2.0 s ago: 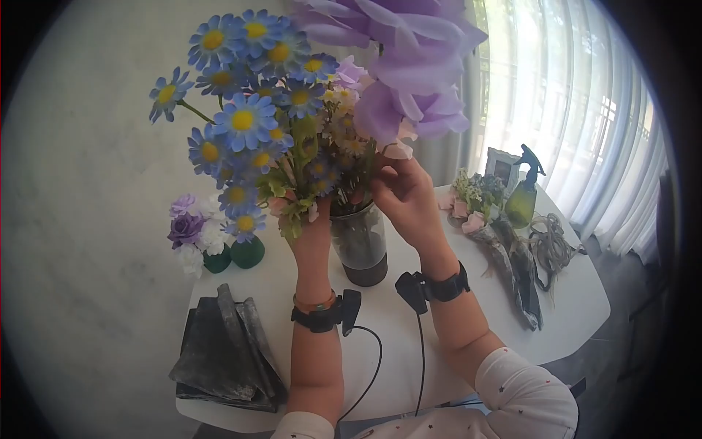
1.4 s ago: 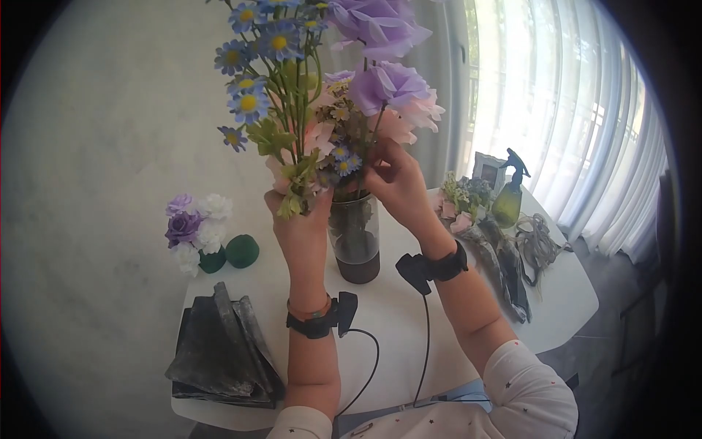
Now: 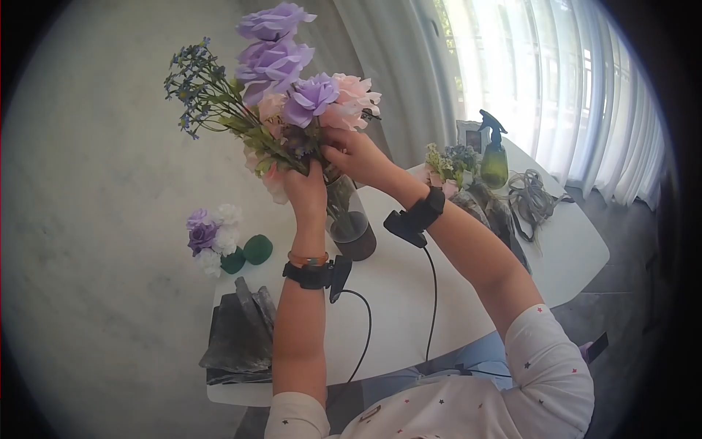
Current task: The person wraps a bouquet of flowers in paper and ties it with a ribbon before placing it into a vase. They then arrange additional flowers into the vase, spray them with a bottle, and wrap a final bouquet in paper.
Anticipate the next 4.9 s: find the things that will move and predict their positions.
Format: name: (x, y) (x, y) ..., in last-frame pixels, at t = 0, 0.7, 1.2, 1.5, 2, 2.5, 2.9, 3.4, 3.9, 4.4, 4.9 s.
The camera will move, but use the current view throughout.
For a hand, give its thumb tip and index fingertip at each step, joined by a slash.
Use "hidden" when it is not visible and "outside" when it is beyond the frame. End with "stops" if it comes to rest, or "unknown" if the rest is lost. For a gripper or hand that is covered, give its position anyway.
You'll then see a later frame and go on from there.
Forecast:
blue daisy sprig: (223, 108) (213, 130) (220, 116) (202, 155) (204, 159) (205, 166) (201, 163) (202, 153) (209, 138) (184, 154) (364, 106)
purple rose stem: (283, 68) (299, 74) (316, 78) (322, 88) (267, 113) (279, 132) (297, 140) (294, 140) (298, 142) (297, 144) (286, 156)
left hand: (311, 157)/(310, 158) (311, 152)/(311, 160) (302, 149)/(305, 155) (302, 152)/(306, 158) (284, 156)/(290, 161) (283, 160)/(288, 159) (289, 163)/(289, 165) (294, 162)/(295, 163) (308, 174)/(308, 182) (277, 221)/(293, 228) (369, 243)/(358, 224)
right hand: (325, 150)/(315, 145) (330, 158)/(326, 159) (332, 151)/(325, 145) (332, 152)/(327, 149) (319, 158)/(314, 150) (323, 170)/(323, 167) (327, 172)/(330, 162) (327, 165)/(331, 154) (316, 166)/(323, 146) (340, 178)/(340, 163) (370, 208)/(377, 198)

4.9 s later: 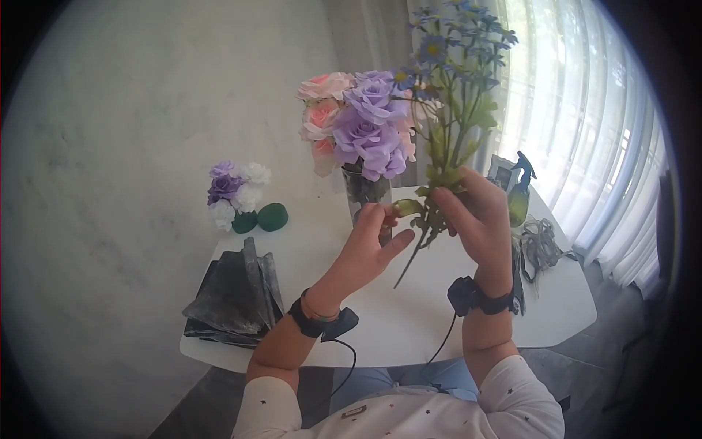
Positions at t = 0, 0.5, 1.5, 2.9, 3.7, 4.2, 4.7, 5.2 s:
blue daisy sprig: (452, 110) (538, 124) (549, 137) (537, 134) (521, 121) (389, 37) (355, 75) (350, 100)
purple rose stem: (371, 126) (368, 122) (371, 106) (367, 111) (344, 98) (342, 99) (328, 94) (316, 87)
bunch of pink and lilac roses: (327, 119) (342, 100) (329, 128) (330, 125) (318, 124) (314, 128) (309, 125) (303, 121)
left hand: (407, 231)/(399, 213) (392, 176)/(339, 159) (358, 189)/(347, 163) (373, 166)/(351, 140) (347, 154)/(333, 141) (348, 154)/(334, 138) (352, 154)/(339, 137) (344, 150)/(338, 137)
right hand: (432, 194)/(437, 188) (502, 185)/(500, 178) (513, 182)/(512, 178) (499, 188)/(503, 186) (488, 171)/(483, 163) (387, 77)/(390, 73) (357, 129)/(369, 134) (360, 157)/(367, 152)

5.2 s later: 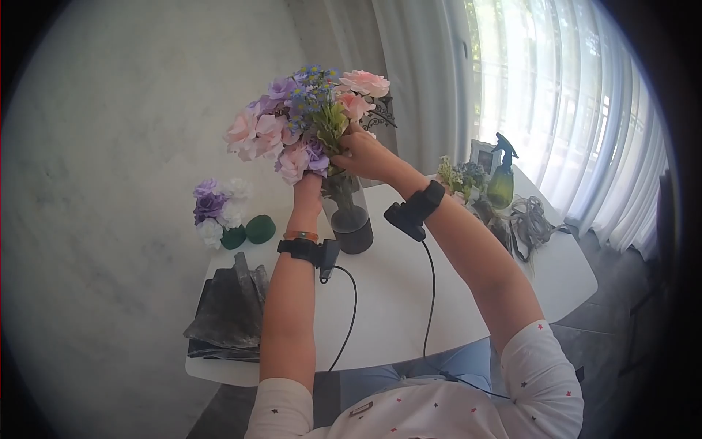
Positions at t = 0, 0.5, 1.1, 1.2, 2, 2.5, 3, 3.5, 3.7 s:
blue daisy sprig: (318, 104) (321, 119) (327, 124) stops
purple rose stem: (283, 97) (291, 93) (300, 91) stops
pale pink rose stem: hidden hidden hidden hidden (447, 190) (419, 173) (420, 189) (413, 190) (420, 176)
white daisy sprig: hidden hidden hidden hidden (455, 173) (435, 165) (438, 194) (433, 193) (438, 177)
silver-black wrapping paper: hidden hidden hidden hidden (493, 248) (459, 253) (415, 270) stops
beige ribbon: hidden hidden hidden hidden hidden (447, 230) (418, 243) (418, 236) (422, 226)
left hand: (319, 155)/(311, 143) (316, 157)/(309, 146) (317, 165)/(313, 149) (311, 167)/(316, 157) (419, 212)/(399, 225) (431, 215)/(431, 231) (420, 219)/(428, 228) (415, 219)/(424, 227) (423, 210)/(430, 218)
right hand: (335, 160)/(341, 154) (335, 164)/(340, 159) (339, 162)/(346, 158) (340, 163)/(346, 159) (470, 213)/(477, 210) (441, 221)/(450, 223) (430, 228)/(435, 235) (432, 240)/(434, 243) (440, 241)/(438, 243)

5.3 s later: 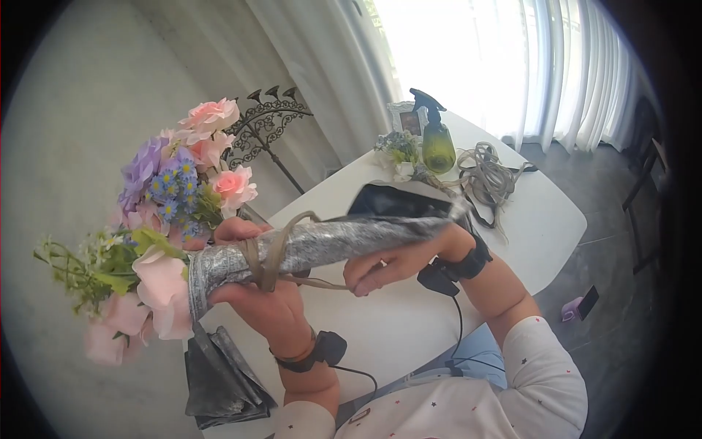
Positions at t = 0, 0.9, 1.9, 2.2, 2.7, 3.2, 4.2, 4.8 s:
pale pink rose stem: (137, 307) (135, 251) (137, 233) (136, 241) (103, 323) (112, 320) (187, 147) (197, 138)
white daisy sprig: (93, 269) (132, 186) (142, 164) (141, 160) (83, 286) (93, 276) (215, 107) (210, 99)
silver-black wrapping paper: (324, 241) (305, 301) (293, 291) (294, 284) (260, 307) (246, 316) (285, 274) (304, 223)
beige ribbon: (280, 258) (300, 290) (324, 258) (329, 277) (347, 180) (507, 105) (482, 174) (482, 174)
left hand: (204, 298)/(207, 228) (209, 300)/(276, 256) (245, 268)/(245, 235) (247, 273)/(245, 231) (144, 319)/(154, 289) (149, 322)/(158, 282) (254, 224)/(251, 197) (286, 212)/(253, 184)
right hand: (363, 291)/(367, 289) (338, 273)/(331, 278) (340, 227)/(317, 202) (339, 286)/(325, 265) (438, 155)/(438, 156) (522, 54)/(522, 50) (310, 262)/(280, 219) (304, 223)/(298, 170)

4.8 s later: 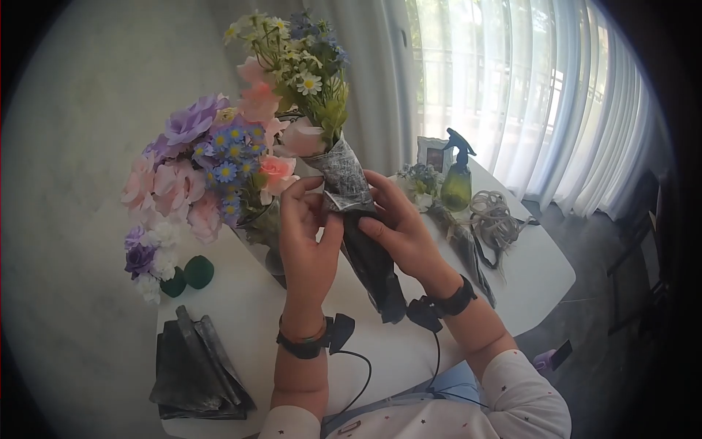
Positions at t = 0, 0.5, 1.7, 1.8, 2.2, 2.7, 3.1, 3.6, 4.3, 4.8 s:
pale pink rose stem: (274, 110) (293, 98) (381, 54) (390, 64) (454, 65) (425, 69) (440, 74) (478, 121) (377, 64) (388, 83)
white daisy sprig: (302, 77) (328, 67) (433, 54) (424, 75) (398, 67) (465, 71) (470, 80) (452, 95) (346, 99) (445, 73)
silver-black wrapping paper: (360, 225) (371, 239) (361, 206) (368, 209) (352, 201) (357, 204) (365, 209) (325, 189) (354, 263) (333, 251)
left hand: (346, 210)/(319, 174) (320, 228)/(334, 221) (331, 201)/(338, 200) (326, 203)/(334, 200) (311, 208)/(301, 202) (310, 232)/(292, 221) (315, 241)/(295, 226) (223, 252)/(213, 237) (343, 241)/(284, 190) (239, 223)/(250, 215)
right hand: (360, 224)/(362, 174) (382, 206)/(353, 176) (389, 192)/(401, 153) (394, 188)/(406, 154) (386, 197)/(388, 155) (403, 179)/(403, 156) (417, 170)/(419, 149) (404, 181)/(407, 150) (381, 211)/(379, 187) (408, 176)/(414, 154)

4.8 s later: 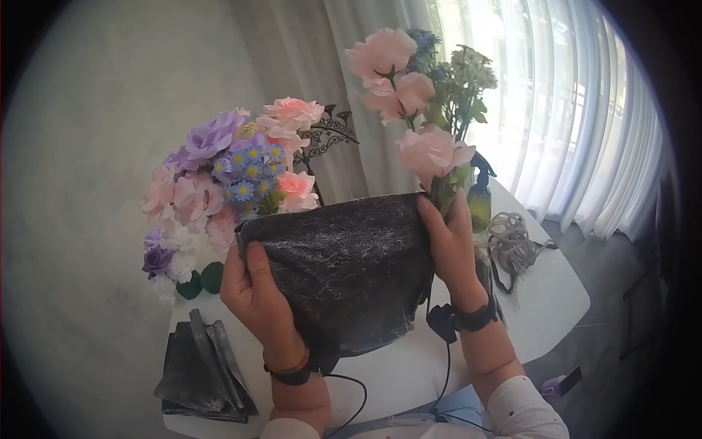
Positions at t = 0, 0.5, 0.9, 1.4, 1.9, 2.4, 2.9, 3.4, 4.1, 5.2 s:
pale pink rose stem: (406, 104) (489, 85) (488, 106) (485, 142) (477, 191) (515, 147) (471, 137) (394, 104) (283, 120) (151, 176)
white daisy sprig: (463, 93) (538, 88) hidden hidden hidden hidden (510, 104) (467, 103) (451, 147) (290, 73)
silver-black wrapping paper: (340, 274) (323, 264) (244, 346) (184, 354) (199, 363) (193, 367) (187, 368) stops
left hand: (251, 241)/(262, 233) (230, 235)/(236, 224) (174, 300)/(180, 290) (141, 322)/(140, 317) (203, 351)/(181, 324) (202, 365)/(190, 342) (229, 326)/(225, 313) (410, 270)/(414, 273) (339, 248)/(342, 252) (254, 223)/(225, 218)
right hand: (422, 200)/(430, 177) (485, 169)/(487, 166) (532, 185)/(521, 172) (498, 195)/(499, 188) (458, 212)/(469, 207) (488, 203)/(490, 181) (460, 210)/(452, 195) (415, 224)/(406, 202) (403, 219)/(400, 201) (251, 196)/(259, 184)

